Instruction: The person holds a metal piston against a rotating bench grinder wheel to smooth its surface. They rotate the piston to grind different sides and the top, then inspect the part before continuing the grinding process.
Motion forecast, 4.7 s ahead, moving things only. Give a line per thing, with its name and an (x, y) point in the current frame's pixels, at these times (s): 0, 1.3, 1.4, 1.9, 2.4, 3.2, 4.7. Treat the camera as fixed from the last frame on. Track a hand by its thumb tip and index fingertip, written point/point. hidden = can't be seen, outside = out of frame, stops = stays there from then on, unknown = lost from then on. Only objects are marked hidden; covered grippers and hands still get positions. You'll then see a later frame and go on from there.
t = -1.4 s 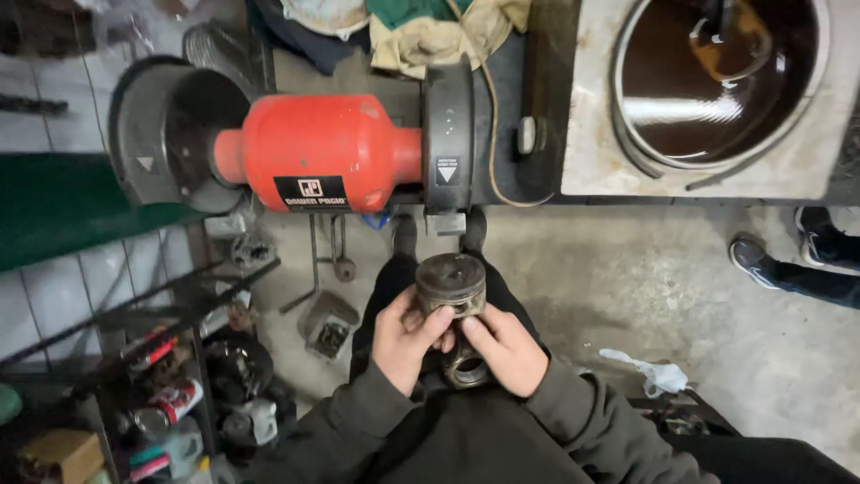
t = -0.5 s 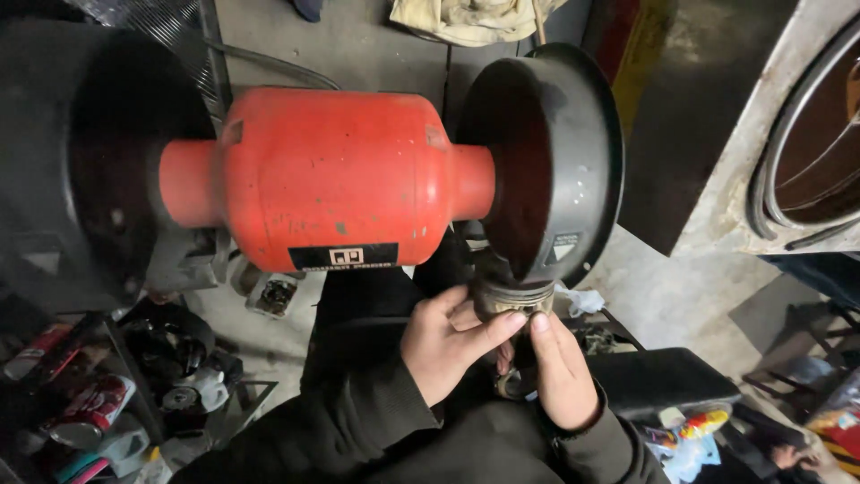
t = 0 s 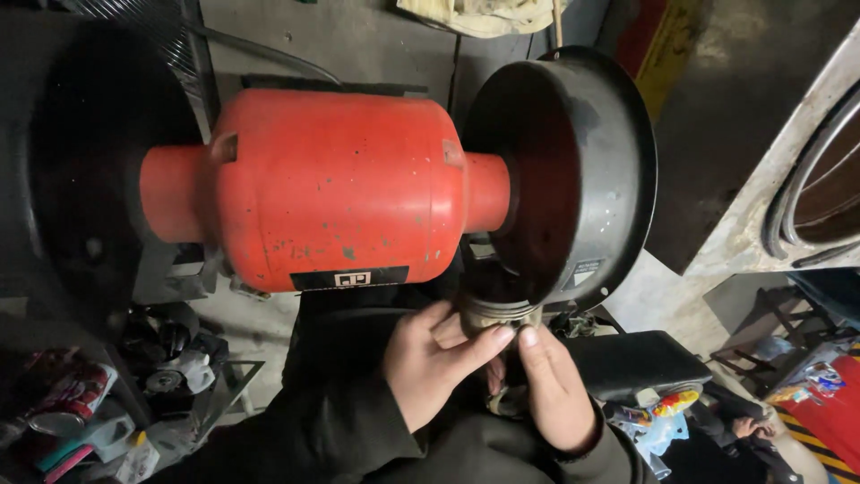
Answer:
metal piston with connecting rod: (501, 309) (549, 314) (548, 314) (521, 310) (504, 305) (510, 300) (504, 296)
left hand: (499, 337)/(500, 323) (557, 328)/(559, 316) (552, 330)/(555, 317) (521, 327)/(524, 319) (501, 322)/(515, 331) (513, 318)/(532, 328) (503, 316)/(519, 338)
right hand: (529, 330)/(490, 345) (589, 329)/(542, 342) (586, 330)/(542, 345) (554, 329)/(512, 349) (535, 328)/(502, 355) (552, 324)/(515, 356) (545, 322)/(519, 371)

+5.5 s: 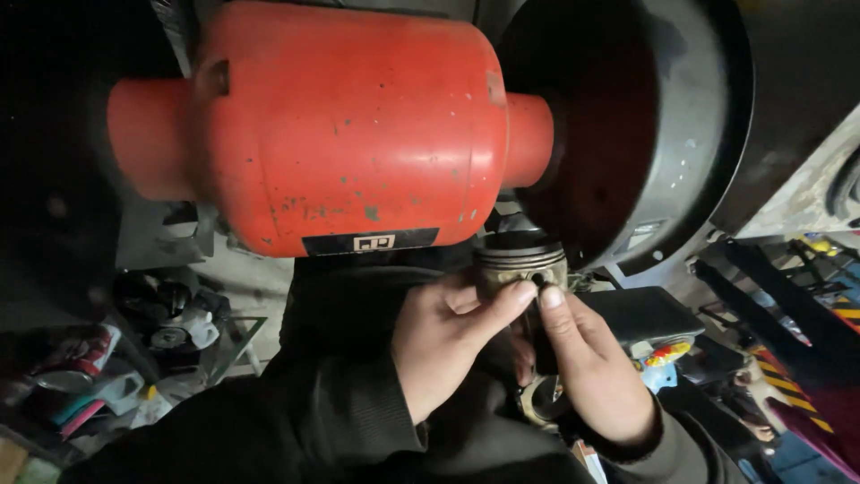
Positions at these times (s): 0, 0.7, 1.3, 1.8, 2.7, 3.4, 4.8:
metal piston with connecting rod: (521, 265) (537, 280) (536, 280) (523, 288) (582, 295) (505, 336) (598, 292)
left hand: (525, 294)/(540, 296) (545, 305)/(555, 312) (534, 303)/(544, 326) (517, 317)/(538, 343) (584, 314)/(595, 325) (498, 394)/(499, 338) (598, 322)/(603, 306)
right hand: (550, 295)/(511, 322) (564, 303)/(522, 330) (562, 300)/(534, 343) (549, 309)/(517, 349) (616, 303)/(565, 326) (524, 376)/(509, 344) (618, 307)/(564, 313)

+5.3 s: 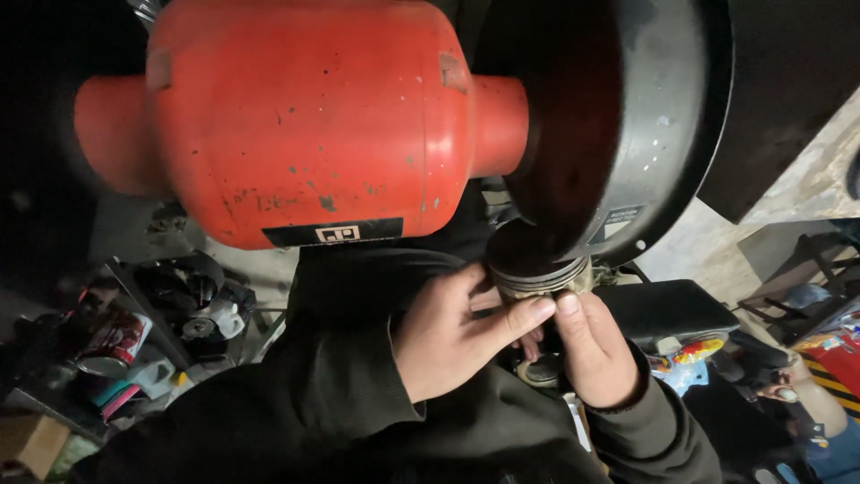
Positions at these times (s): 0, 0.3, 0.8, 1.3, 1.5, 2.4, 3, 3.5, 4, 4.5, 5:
metal piston with connecting rod: (540, 272) (570, 274) (532, 270) (560, 260) (557, 259) (533, 258) (560, 262) (540, 275) (540, 274) (569, 281) (536, 274)
left hand: (545, 312)/(552, 290) (585, 295)/(579, 271) (538, 306)/(531, 283) (574, 274)/(571, 266) (570, 282)/(564, 269) (536, 293)/(529, 274) (570, 282)/(566, 268) (531, 323)/(520, 279) (532, 320)/(516, 276) (568, 304)/(556, 261) (522, 328)/(512, 276)
right hand: (569, 293)/(529, 324) (616, 275)/(557, 280) (565, 288)/(524, 318) (609, 264)/(561, 298) (601, 264)/(551, 285) (575, 278)/(535, 308) (612, 265)/(558, 288) (576, 311)/(544, 281) (570, 308)/(545, 273) (611, 300)/(568, 280) (562, 321)/(544, 277)

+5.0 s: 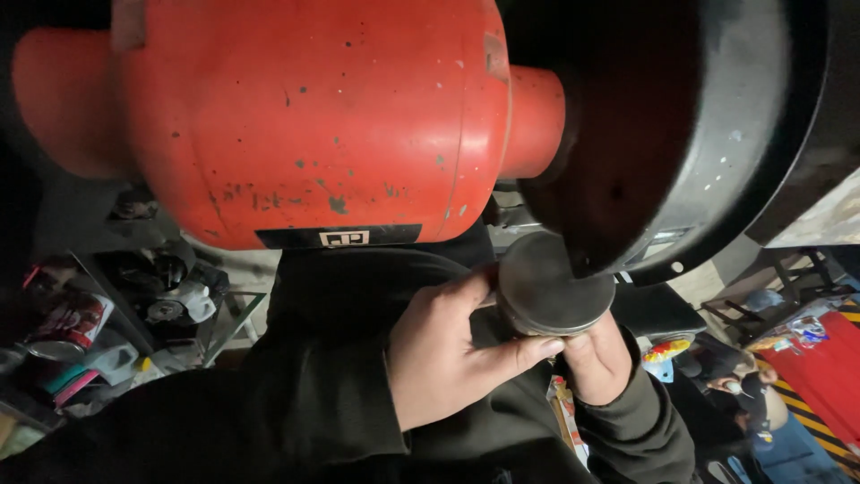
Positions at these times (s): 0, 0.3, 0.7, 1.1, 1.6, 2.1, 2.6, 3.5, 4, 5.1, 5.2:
metal piston with connecting rod: (554, 288) (577, 291) (587, 293) (572, 290) (587, 286) (589, 291) (588, 290) (568, 320) (565, 291) (589, 291) (582, 290)
left hand: (550, 352)/(536, 292) (583, 332)/(567, 281) (596, 323)/(586, 276) (551, 339)/(546, 286) (560, 315)/(557, 270) (540, 295)/(543, 277) (544, 288)/(545, 280) (579, 389)/(561, 299) (574, 350)/(545, 291) (596, 323)/(574, 269) (589, 328)/(575, 272)
right hand: (572, 334)/(553, 286) (612, 319)/(573, 287) (628, 313)/(592, 282) (586, 339)/(576, 295) (593, 311)/(590, 276) (577, 311)/(587, 272) (599, 300)/(591, 265) (579, 345)/(576, 285) (622, 330)/(549, 287) (652, 312)/(577, 280) (642, 326)/(568, 288)

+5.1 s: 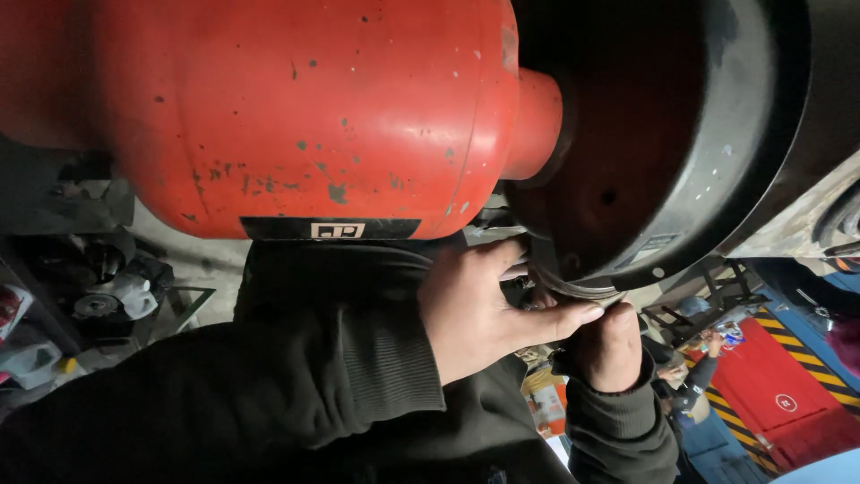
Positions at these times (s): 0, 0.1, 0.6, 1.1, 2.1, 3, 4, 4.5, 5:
metal piston with connecting rod: (572, 285) (567, 284) (568, 282) (552, 279) (572, 280) (571, 270) (568, 280) (596, 305) (573, 315)
left hand: (584, 315)/(562, 263) (577, 319)/(564, 266) (581, 311)/(562, 264) (553, 324)/(545, 270) (559, 321)/(570, 271) (549, 296)/(545, 264) (537, 294)/(542, 266) (555, 345)/(558, 264) (551, 381)/(558, 279)
right hand: (630, 306)/(557, 276) (621, 319)/(548, 284) (626, 308)/(558, 270) (596, 314)/(537, 276) (602, 315)/(573, 270) (583, 304)/(576, 259) (566, 306)/(579, 266) (558, 336)/(612, 293) (561, 349)/(602, 290)

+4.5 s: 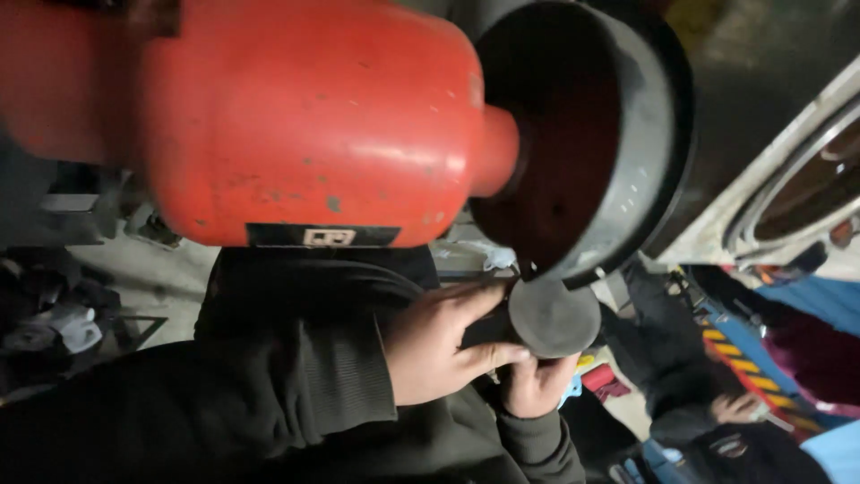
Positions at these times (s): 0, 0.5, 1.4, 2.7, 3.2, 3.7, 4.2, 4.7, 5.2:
metal piston with connecting rod: (554, 317) (534, 328) (524, 289) (515, 282) (512, 282) (513, 278) (519, 277) (531, 303) (530, 301)
left hand: (520, 350)/(520, 279) (517, 383)/(521, 293) (499, 298)/(499, 279) (474, 279)/(478, 262) (471, 277)/(475, 263) (474, 272)/(475, 258) (483, 275)/(481, 259) (526, 346)/(514, 287) (508, 349)/(511, 289)
right hand: (522, 349)/(567, 310) (525, 361)/(559, 307) (519, 306)/(529, 272) (497, 302)/(560, 264) (494, 301)/(554, 267) (498, 299)/(555, 264) (500, 292)/(547, 264) (497, 326)/(581, 303) (561, 342)/(550, 281)

